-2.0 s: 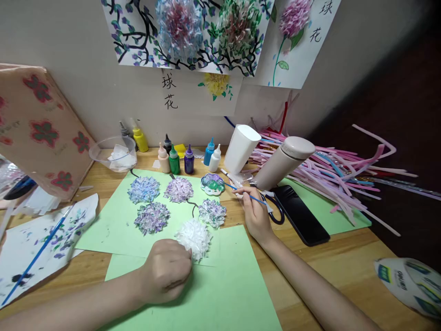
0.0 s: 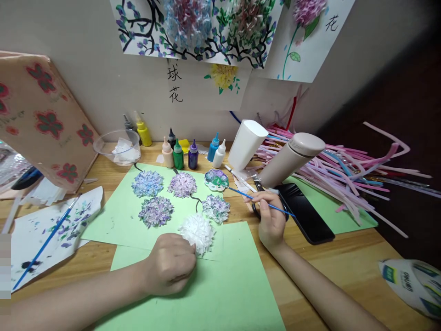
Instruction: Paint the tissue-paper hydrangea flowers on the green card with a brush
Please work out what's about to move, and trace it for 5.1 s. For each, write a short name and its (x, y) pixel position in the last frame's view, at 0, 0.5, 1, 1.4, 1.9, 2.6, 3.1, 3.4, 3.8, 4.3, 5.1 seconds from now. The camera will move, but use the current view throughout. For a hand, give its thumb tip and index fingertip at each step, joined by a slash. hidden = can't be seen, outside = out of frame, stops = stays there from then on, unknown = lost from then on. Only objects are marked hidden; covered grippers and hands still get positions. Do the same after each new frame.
thin blue paintbrush: (258, 200) (261, 229) (260, 237) (261, 237) (246, 243) (243, 243) (247, 245) (252, 245) (257, 245) (244, 242) (252, 224)
right hand: (262, 200)/(253, 202) (258, 229)/(255, 229) (254, 237)/(250, 240) (254, 235)/(249, 238) (247, 246)/(237, 249) (245, 243)/(236, 246) (246, 244)/(237, 248) (253, 248)/(242, 248) (254, 244)/(244, 247) (243, 240)/(234, 244) (250, 224)/(240, 222)

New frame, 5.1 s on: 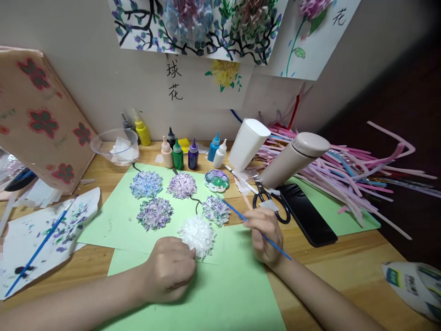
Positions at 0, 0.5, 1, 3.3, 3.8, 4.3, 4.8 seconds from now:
thin blue paintbrush: (254, 227) (246, 190) (249, 192) (247, 192) (245, 198) (246, 193) (249, 193)
right hand: (253, 227)/(242, 225) (252, 195)/(239, 190) (254, 195)/(242, 191) (254, 195)/(241, 194) (249, 199)/(235, 202) (253, 195)/(238, 196) (255, 192)/(240, 192)

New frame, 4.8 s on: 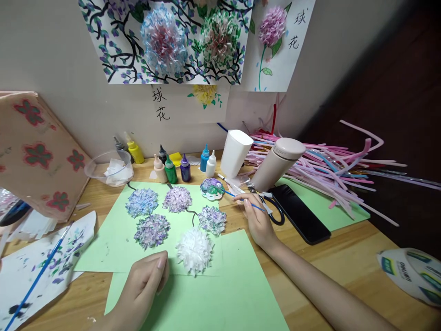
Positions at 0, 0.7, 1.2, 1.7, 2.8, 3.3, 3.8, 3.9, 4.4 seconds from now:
right hand: (246, 199)/(233, 200) (241, 201)/(230, 200) (240, 204)/(232, 202) (237, 205)/(227, 203) (238, 202)/(229, 200) (239, 202)/(229, 200) (236, 203)/(227, 202) (238, 202)/(229, 202) (240, 202)/(230, 201)

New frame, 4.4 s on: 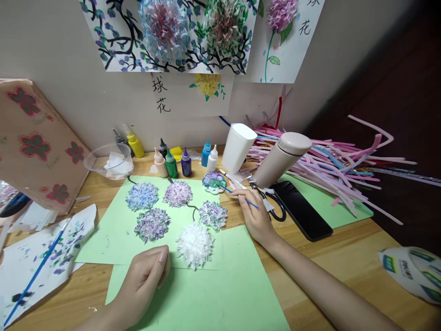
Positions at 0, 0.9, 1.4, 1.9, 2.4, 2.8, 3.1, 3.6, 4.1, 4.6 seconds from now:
thin blue paintbrush: (238, 196) (238, 192) (242, 192) (261, 226) (257, 249) (267, 240) (264, 220) (262, 213) (257, 210) (259, 213)
right hand: (241, 197)/(231, 196) (241, 195)/(230, 191) (249, 195)/(235, 195) (268, 218)/(258, 228) (255, 250)/(245, 252) (267, 232)/(260, 238) (274, 207)/(266, 218) (272, 201)/(263, 213) (265, 197)/(257, 210) (268, 201)/(258, 214)

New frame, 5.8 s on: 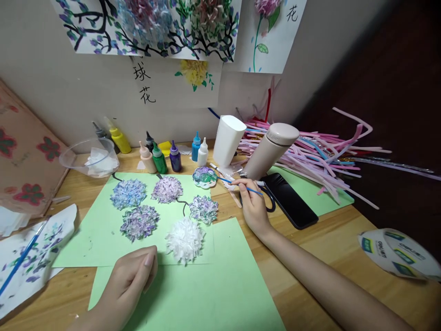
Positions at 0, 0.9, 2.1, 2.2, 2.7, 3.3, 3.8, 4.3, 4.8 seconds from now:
thin blue paintbrush: (238, 185) (226, 181) (228, 184) (231, 183) (262, 210) (257, 211) (260, 210) (260, 211) (250, 198)
left hand: (148, 255)/(141, 290) (149, 254)/(143, 291) (149, 255)/(142, 290) (148, 255)/(142, 291) (153, 253)/(145, 288) (161, 252)/(150, 285) stops
right hand: (241, 184)/(232, 187) (231, 188)/(220, 182) (235, 189)/(224, 184) (237, 188)/(226, 183) (274, 198)/(268, 209) (266, 204)/(253, 211) (269, 205)/(255, 211) (269, 206)/(254, 210) (253, 197)/(243, 197)

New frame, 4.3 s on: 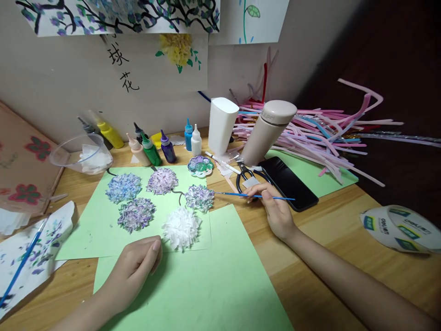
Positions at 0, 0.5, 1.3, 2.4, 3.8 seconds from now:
thin blue paintbrush: (254, 196) (244, 183) (220, 173) (221, 170) (254, 198)
right hand: (264, 191)/(249, 195) (247, 183)/(237, 184) (220, 178)/(209, 173) (223, 174)/(213, 170) (256, 194)/(252, 200)

